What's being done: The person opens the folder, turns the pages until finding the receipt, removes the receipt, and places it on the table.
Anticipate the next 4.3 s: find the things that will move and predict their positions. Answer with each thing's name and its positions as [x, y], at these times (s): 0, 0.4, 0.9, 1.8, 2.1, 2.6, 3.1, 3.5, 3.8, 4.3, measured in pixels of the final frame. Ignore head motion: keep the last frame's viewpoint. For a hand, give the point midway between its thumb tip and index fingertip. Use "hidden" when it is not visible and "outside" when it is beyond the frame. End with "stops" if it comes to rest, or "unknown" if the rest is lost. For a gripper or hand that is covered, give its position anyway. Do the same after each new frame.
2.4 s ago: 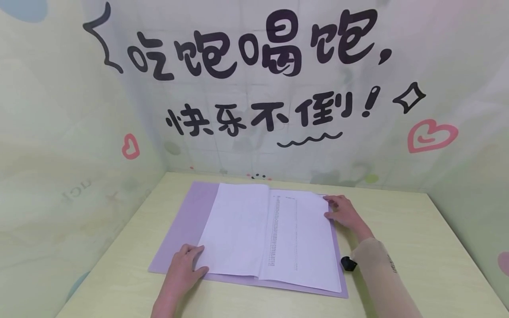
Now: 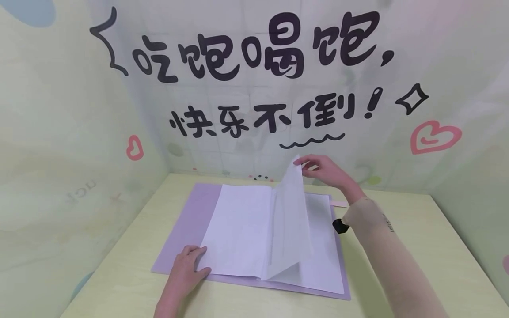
white page with printed list: [288, 223] [274, 223] [255, 223] [232, 229] stops
right hand: [291, 168] [269, 164] [243, 168] [221, 191] [220, 197] [220, 201] [220, 207] [221, 211] [222, 210] [225, 214]

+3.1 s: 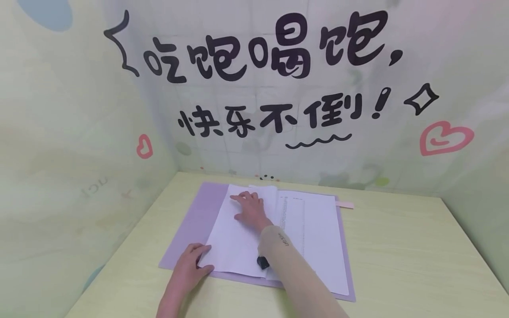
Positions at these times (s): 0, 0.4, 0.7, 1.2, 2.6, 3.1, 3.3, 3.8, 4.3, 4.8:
right hand: [226, 205] [227, 210] [228, 209] [231, 213] [244, 203] [300, 194] [316, 197] [328, 202] [326, 205] [326, 207]

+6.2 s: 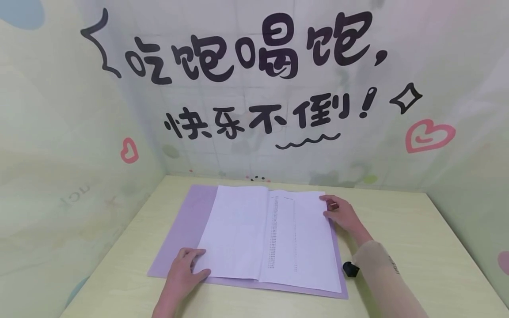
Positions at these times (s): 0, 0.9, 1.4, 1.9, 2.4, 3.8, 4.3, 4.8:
white page with printed list: [300, 239] [299, 233] [295, 228] [285, 227] [260, 225] [227, 233] stops
left hand: [201, 261] [200, 261] [200, 261] [198, 263] [196, 264] [190, 256] [192, 257] [194, 262]
right hand: [314, 205] [314, 193] [302, 175] [280, 168] [249, 166] [215, 200] [215, 206] [215, 213]

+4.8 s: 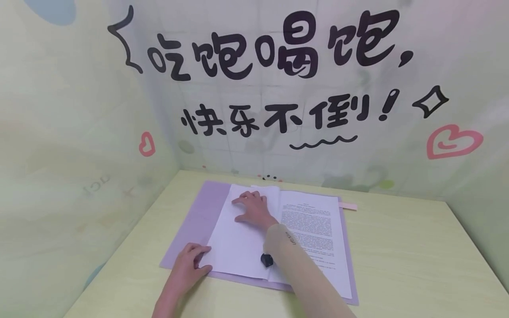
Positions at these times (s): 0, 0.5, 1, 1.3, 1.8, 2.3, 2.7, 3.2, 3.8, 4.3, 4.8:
right hand: [227, 210] [228, 212] [229, 212] [236, 203] [281, 184] [316, 190] [328, 197] [328, 204] [328, 207] stops

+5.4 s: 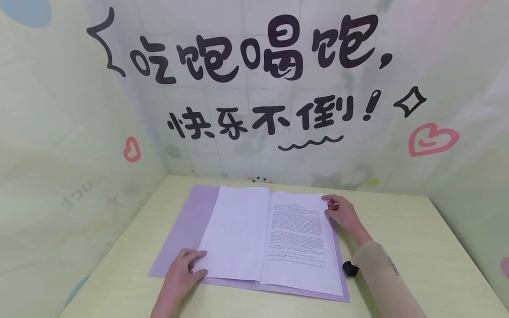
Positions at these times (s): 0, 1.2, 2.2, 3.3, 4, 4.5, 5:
white page with printed paragraphs: [301, 240] [299, 230] [265, 225] [230, 231] [230, 235] stops
right hand: [317, 205] [310, 182] [258, 166] [223, 189] [220, 203] [219, 207] [222, 214]

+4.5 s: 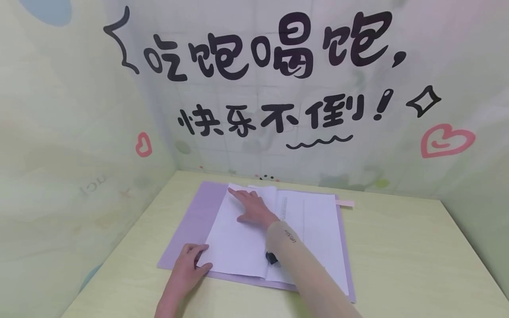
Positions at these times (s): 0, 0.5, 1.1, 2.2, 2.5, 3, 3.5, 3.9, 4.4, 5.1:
right hand: [226, 204] [229, 210] [230, 211] [254, 193] [283, 188] [317, 195] [323, 207] stops

